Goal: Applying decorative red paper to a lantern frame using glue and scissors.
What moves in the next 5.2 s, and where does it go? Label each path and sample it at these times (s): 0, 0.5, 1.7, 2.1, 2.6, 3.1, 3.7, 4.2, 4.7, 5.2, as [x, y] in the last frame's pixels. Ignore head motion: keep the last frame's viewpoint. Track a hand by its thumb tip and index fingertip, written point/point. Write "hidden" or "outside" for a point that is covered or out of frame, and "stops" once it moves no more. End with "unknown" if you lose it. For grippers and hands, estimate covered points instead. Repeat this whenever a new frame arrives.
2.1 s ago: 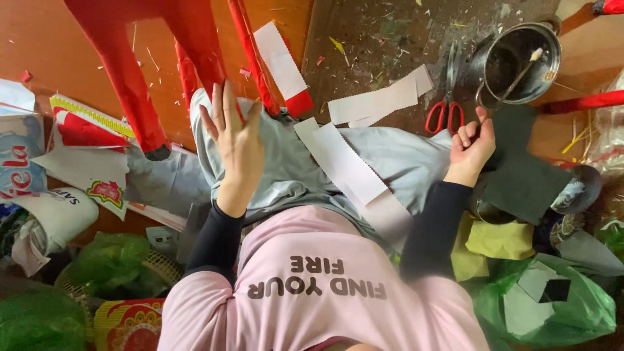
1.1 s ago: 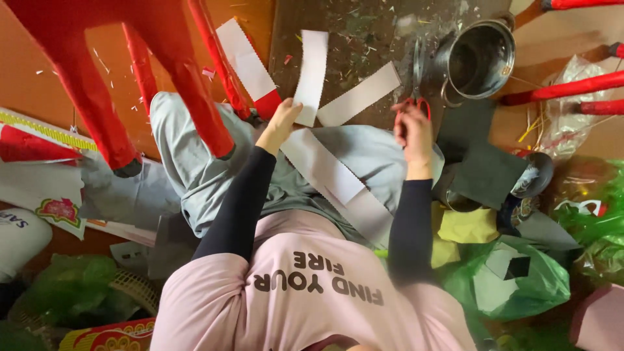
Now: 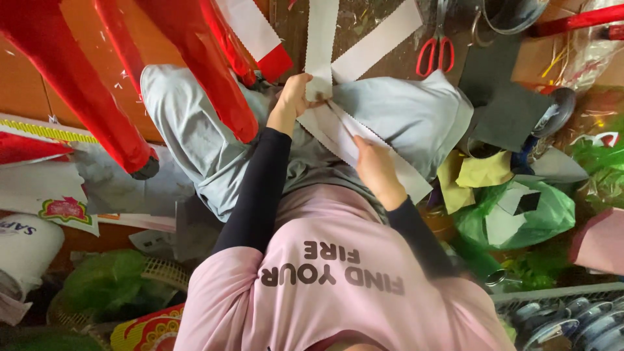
red and grey paper-covered animal frame: [107, 34] [107, 34] [107, 34] [107, 34] [107, 34] outside outside outside outside outside
glue brush stick: [340, 120] [325, 16] [546, 33] stops
red paper strip with white back: [321, 44] [313, 42] [334, 64] [184, 13] outside outside outside outside outside outside
left hand: [310, 76]/[313, 78] [305, 74]/[313, 76] [314, 71]/[317, 60] [68, 54]/[48, 52] outside outside outside outside outside outside
right hand: [360, 151]/[353, 137] [337, 64]/[331, 35] [369, 54]/[376, 12] outside outside outside outside outside outside outside

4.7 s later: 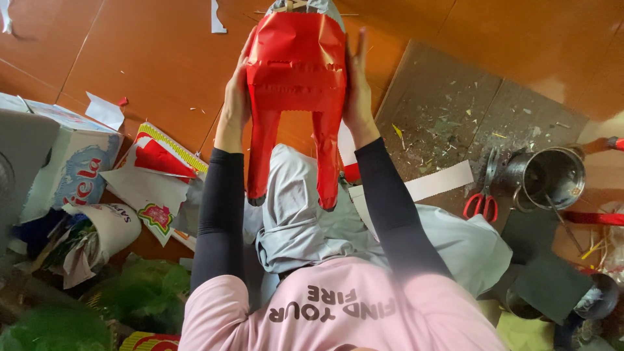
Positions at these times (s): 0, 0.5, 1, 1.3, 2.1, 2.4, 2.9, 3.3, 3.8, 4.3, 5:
red and grey paper-covered animal frame: [296, 78] [297, 79] [300, 84] [299, 88] [317, 114] [313, 116] [318, 82] stops
glue brush stick: [563, 220] [563, 220] [563, 220] [563, 220] [563, 220] [563, 220] [563, 220] [563, 220] [563, 220] [597, 230] [528, 205]
red paper strip with white back: [296, 41] [297, 37] [303, 46] [301, 49] [335, 166] [337, 151] [325, 129] stops
red paper strip with white back: [439, 181] [439, 181] [439, 181] [439, 181] [439, 181] [439, 181] [439, 181] [452, 184] [462, 175] [446, 175] [425, 168]
left hand: [245, 61]/[254, 40] [247, 61]/[267, 55] [271, 147]/[257, 108] [276, 162]/[267, 113] [312, 118]/[300, 91] [300, 125]/[289, 106] [314, 169]/[315, 165] [376, 171]/[378, 168] [390, 173]/[392, 182] [377, 173]/[379, 170] [370, 172]/[371, 168]
right hand: [359, 57]/[358, 29] [355, 61]/[343, 43] [371, 136]/[347, 114] [333, 182]/[331, 129] [327, 162]/[322, 154] [337, 152]/[343, 126] [363, 212]/[364, 206] [384, 191]/[398, 182] [387, 194]/[388, 185] [569, 223]/[576, 214] [507, 209]/[498, 206]

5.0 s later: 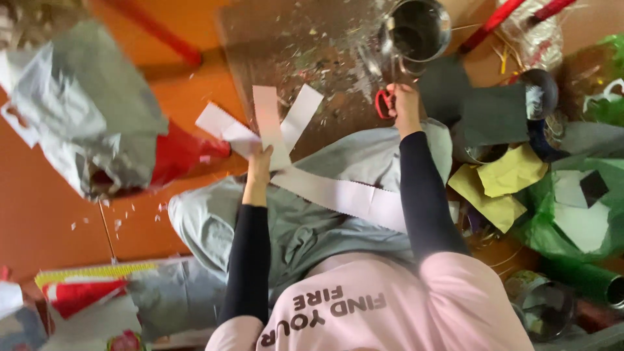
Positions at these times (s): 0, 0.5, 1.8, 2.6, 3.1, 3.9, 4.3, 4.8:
glue brush stick: [395, 73] [258, 127] [253, 110] [368, 43] hidden hidden hidden hidden
red paper strip with white back: [269, 125] [251, 136] [261, 123] [260, 123] [235, 159] [74, 247] [33, 220] [61, 187]
left hand: [273, 145]/[271, 141] [282, 150]/[281, 136] [274, 143]/[280, 137] [272, 140]/[279, 134] [257, 144]/[268, 137] [107, 235]/[98, 235] [32, 195]/[36, 174] [27, 160]/[47, 153]
right hand: [396, 83]/[389, 86] [305, 134]/[293, 125] [290, 134]/[281, 119] [387, 40]/[386, 44] [280, 156]/[265, 149] [210, 164]/[202, 159] [156, 124]/[147, 123] [150, 108]/[143, 100]

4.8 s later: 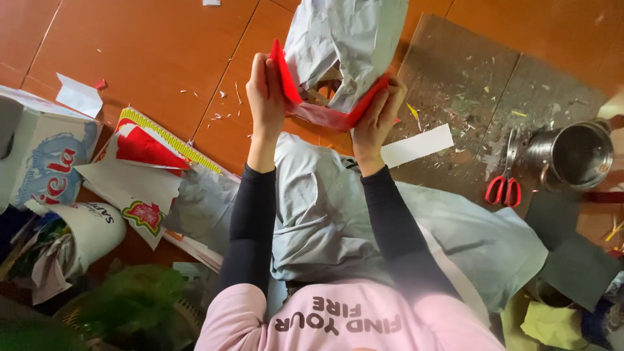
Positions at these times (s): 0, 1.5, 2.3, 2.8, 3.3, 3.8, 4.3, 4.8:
red and grey paper-covered animal frame: [341, 51] [342, 84] [336, 60] stops
glue brush stick: hidden hidden hidden [571, 171] [571, 179] [548, 171] [556, 169] [442, 173]
red paper strip with white back: [330, 117] [328, 113] [309, 128] stops
red paper strip with white back: [417, 146] [417, 146] [408, 142] [400, 143] [396, 140] [395, 132] [404, 118] [399, 136]
left hand: [271, 59]/[282, 63] [275, 74]/[285, 38] [376, 151]/[377, 143] [377, 152]/[379, 147] [377, 156]/[379, 146] [371, 154]/[374, 144] [378, 145]/[381, 136] [392, 160]/[393, 154]
right hand: [384, 91]/[381, 80] [373, 64]/[381, 42] [377, 159]/[386, 150] [409, 173]/[412, 163] [565, 193]/[565, 195] [528, 196]/[527, 192] [528, 193]/[541, 191] [447, 193]/[450, 178]

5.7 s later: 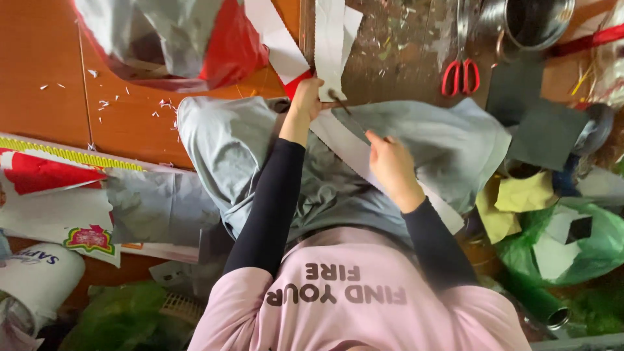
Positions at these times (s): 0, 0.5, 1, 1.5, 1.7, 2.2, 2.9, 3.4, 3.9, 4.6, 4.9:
red and grey paper-covered animal frame: [166, 41] [166, 41] [166, 41] [166, 41] [166, 41] [166, 41] [166, 41] [166, 41] [166, 41] [166, 41] outside
glue brush stick: [349, 113] [373, 73] [364, 19] [417, 22] [546, 13] [538, 81] hidden hidden hidden hidden hidden
red paper strip with white back: [329, 47] [327, 39] [333, 38] [334, 44] [333, 46] [342, 63] [161, 35] [150, 13] [154, 10] outside [116, 3]
left hand: [323, 81]/[331, 76] [319, 74]/[325, 70] [329, 90]/[327, 79] [326, 95]/[327, 88] [327, 93]/[324, 87] [336, 99]/[337, 91] [16, 67]/[43, 64] outside outside outside [1, 5]/outside
right hand: [375, 147]/[368, 133] [388, 114]/[384, 90] [367, 65]/[358, 37] [407, 27]/[412, 8] [524, 23]/[520, 30] [344, 83]/[348, 51] [274, 23]/[268, 18] outside outside [204, 0]/outside [150, 32]/outside

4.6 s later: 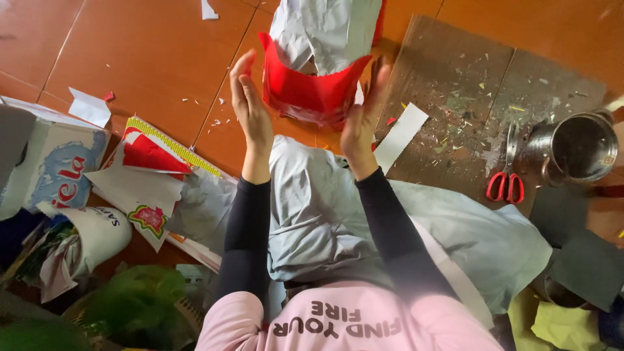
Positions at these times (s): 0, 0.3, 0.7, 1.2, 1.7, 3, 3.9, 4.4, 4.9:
red and grey paper-covered animal frame: [320, 49] [319, 56] [317, 62] [330, 91] stops
glue brush stick: hidden hidden hidden hidden hidden [555, 169] [418, 190] [417, 223] [432, 140]
red paper strip with white back: [310, 90] [309, 91] [308, 93] [315, 110] stops
red paper strip with white back: [401, 137] [401, 137] [401, 137] [401, 147] [408, 147] [403, 151] [403, 160] [406, 157] [412, 156]
left hand: [243, 75]/[251, 54] [258, 78]/[269, 41] [254, 65]/[269, 36] [312, 149]/[317, 146] [388, 172]/[371, 158] [384, 169]/[389, 165] [385, 187]/[388, 185] [386, 175]/[389, 174] [386, 180]/[383, 167]
right hand: [358, 103]/[387, 66] [321, 111]/[360, 60] [318, 112]/[362, 58] [384, 168]/[393, 159] [397, 180]/[396, 170] [544, 192]/[535, 190] [429, 217]/[425, 205] [432, 257]/[428, 242] [428, 172]/[427, 154]

